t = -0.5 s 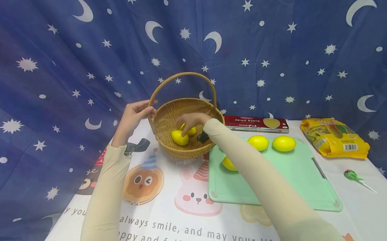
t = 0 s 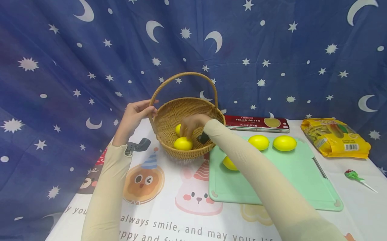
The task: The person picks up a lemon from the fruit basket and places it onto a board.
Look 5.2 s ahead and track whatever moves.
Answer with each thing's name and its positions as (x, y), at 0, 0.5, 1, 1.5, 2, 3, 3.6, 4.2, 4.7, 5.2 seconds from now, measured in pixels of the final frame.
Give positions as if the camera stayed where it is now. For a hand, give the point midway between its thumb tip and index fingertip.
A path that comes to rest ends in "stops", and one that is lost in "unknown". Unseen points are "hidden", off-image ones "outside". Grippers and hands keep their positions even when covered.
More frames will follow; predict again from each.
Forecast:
yellow lemon: (183, 143) (186, 144) (187, 145) (186, 145) (185, 144) (178, 134) (175, 120) (191, 119) (222, 136) (251, 146)
right hand: (183, 138) (184, 141) (185, 146) (185, 146) (181, 143) (177, 134) (175, 120) (192, 119) (222, 136) (250, 147)

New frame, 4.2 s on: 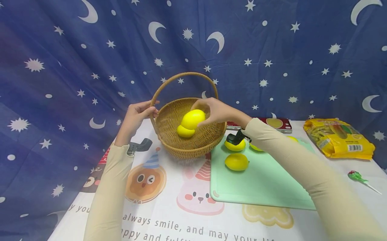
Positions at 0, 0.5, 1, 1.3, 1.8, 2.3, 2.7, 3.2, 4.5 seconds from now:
yellow lemon: (193, 119) (224, 136) (252, 146) (262, 152) (264, 160) (264, 160) (264, 159) stops
right hand: (194, 119) (224, 136) (252, 147) (261, 153) (263, 160) (264, 161) (264, 160) (263, 158) (244, 120)

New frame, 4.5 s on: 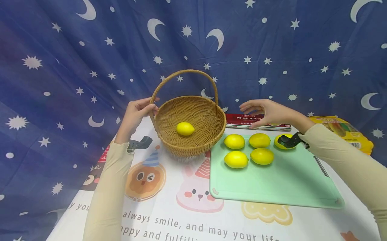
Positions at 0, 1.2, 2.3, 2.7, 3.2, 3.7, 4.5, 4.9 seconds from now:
yellow lemon: (185, 129) (185, 129) (185, 129) (185, 133) (184, 138) (185, 142) (189, 145) (188, 144)
right hand: (244, 118) (183, 113) (185, 124) (186, 127) (188, 133) (187, 137) (190, 143) (190, 144)

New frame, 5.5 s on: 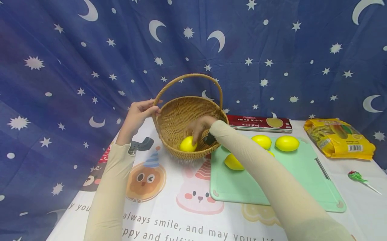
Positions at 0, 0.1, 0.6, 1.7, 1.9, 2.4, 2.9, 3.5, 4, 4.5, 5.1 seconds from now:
yellow lemon: (189, 144) (189, 143) (190, 139) (187, 136) (184, 131) (179, 120) (177, 115) (196, 120) (228, 126) (259, 133) (287, 147)
left hand: (160, 105) (160, 104) (160, 104) (160, 104) (159, 105) (157, 104) (156, 105) (157, 105) (157, 103) (156, 100) (155, 98)
right hand: (190, 142) (190, 141) (189, 138) (185, 135) (182, 131) (178, 120) (177, 113) (196, 119) (229, 125) (260, 132) (288, 145)

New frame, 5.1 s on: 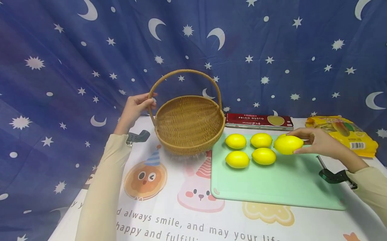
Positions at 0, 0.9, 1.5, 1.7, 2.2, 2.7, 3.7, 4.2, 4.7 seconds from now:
yellow lemon: (288, 145) (295, 159) (294, 158) (294, 158) (293, 158) (294, 158) (295, 161) stops
right hand: (289, 143) (294, 157) stops

